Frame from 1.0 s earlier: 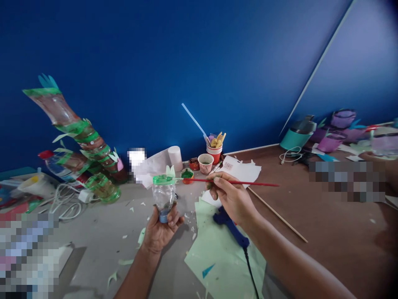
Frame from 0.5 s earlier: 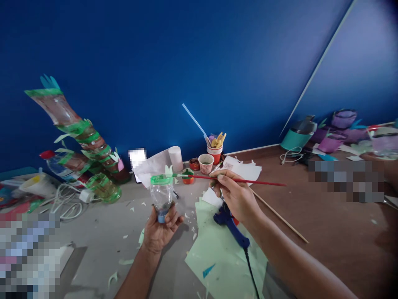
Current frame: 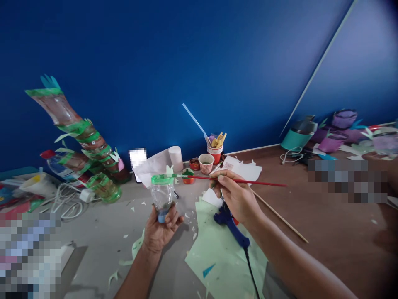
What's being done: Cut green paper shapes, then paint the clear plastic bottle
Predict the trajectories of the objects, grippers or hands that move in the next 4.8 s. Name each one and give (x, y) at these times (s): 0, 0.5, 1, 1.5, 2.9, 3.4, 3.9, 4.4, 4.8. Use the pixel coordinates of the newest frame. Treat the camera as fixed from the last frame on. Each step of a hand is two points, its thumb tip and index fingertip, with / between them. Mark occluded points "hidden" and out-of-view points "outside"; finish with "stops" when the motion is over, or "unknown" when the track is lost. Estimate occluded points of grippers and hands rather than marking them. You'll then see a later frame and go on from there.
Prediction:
clear cut plastic bottle with green rim: (163, 196) (169, 195) (171, 194) stops
long red paintbrush: (231, 180) (232, 182) (233, 187) (234, 185) (235, 192) (232, 196) (234, 197) stops
left hand: (158, 205)/(172, 206) (166, 206)/(174, 208) (173, 207)/(176, 205) (177, 208)/(177, 204) (179, 206)/(174, 203) stops
right hand: (218, 177)/(212, 177) (218, 177)/(212, 178) (213, 183)/(206, 183) (214, 181)/(208, 182) (212, 187)/(203, 187) (209, 190)/(200, 192) stops

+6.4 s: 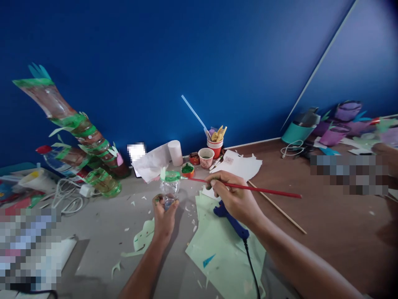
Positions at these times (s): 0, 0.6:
right hand: (214, 182)/(203, 184) (218, 174)/(209, 171)

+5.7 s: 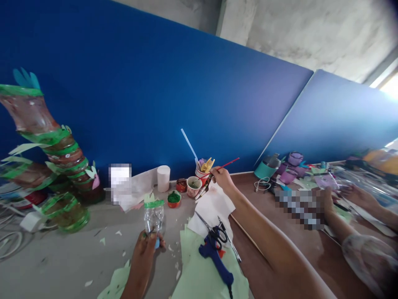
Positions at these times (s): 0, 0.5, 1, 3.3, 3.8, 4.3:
long red paintbrush: (219, 169) (216, 167) (219, 169) (211, 169) (207, 185) (212, 188)
right hand: (211, 168)/(209, 174) (205, 167)/(205, 173) (208, 170)/(208, 175) (205, 173)/(200, 176) (200, 186)/(196, 191) (204, 188)/(199, 193)

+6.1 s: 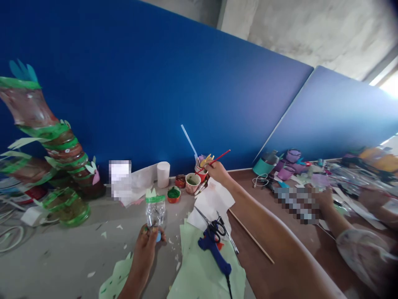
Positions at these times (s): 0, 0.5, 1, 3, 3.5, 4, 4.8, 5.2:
long red paintbrush: (213, 163) (221, 164) (226, 162) (185, 164) (186, 163) (185, 165) (184, 168) (188, 163)
right hand: (203, 167)/(202, 170) (210, 168)/(209, 171) (212, 165)/(211, 167) (181, 171)/(182, 166) (179, 170)/(180, 166) unknown

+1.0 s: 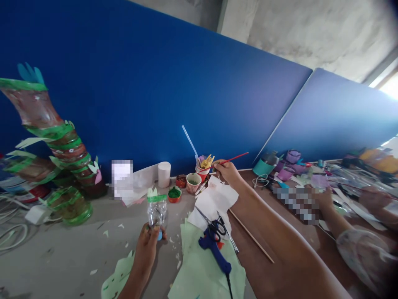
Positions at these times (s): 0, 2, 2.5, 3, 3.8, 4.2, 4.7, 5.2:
long red paintbrush: (226, 162) (186, 164) (187, 163) (186, 165) (185, 168) (189, 163) (212, 161) (210, 193)
right hand: (213, 165)/(211, 167) (182, 171)/(183, 166) (180, 170)/(181, 166) unknown

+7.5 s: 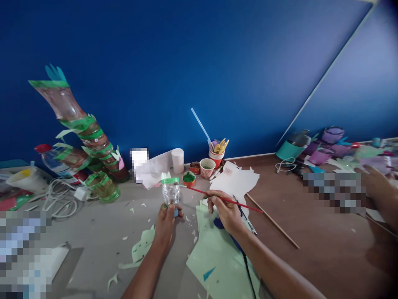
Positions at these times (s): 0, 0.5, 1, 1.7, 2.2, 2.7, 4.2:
long red paintbrush: (220, 198) (216, 202) (213, 209) (216, 204) (216, 205) (216, 206) (222, 204)
right hand: (212, 197)/(207, 194) (208, 202)/(202, 200) (204, 208)/(196, 207) (209, 203)/(201, 202) (207, 203)/(200, 201) (207, 204)/(200, 204) (212, 200)/(207, 201)

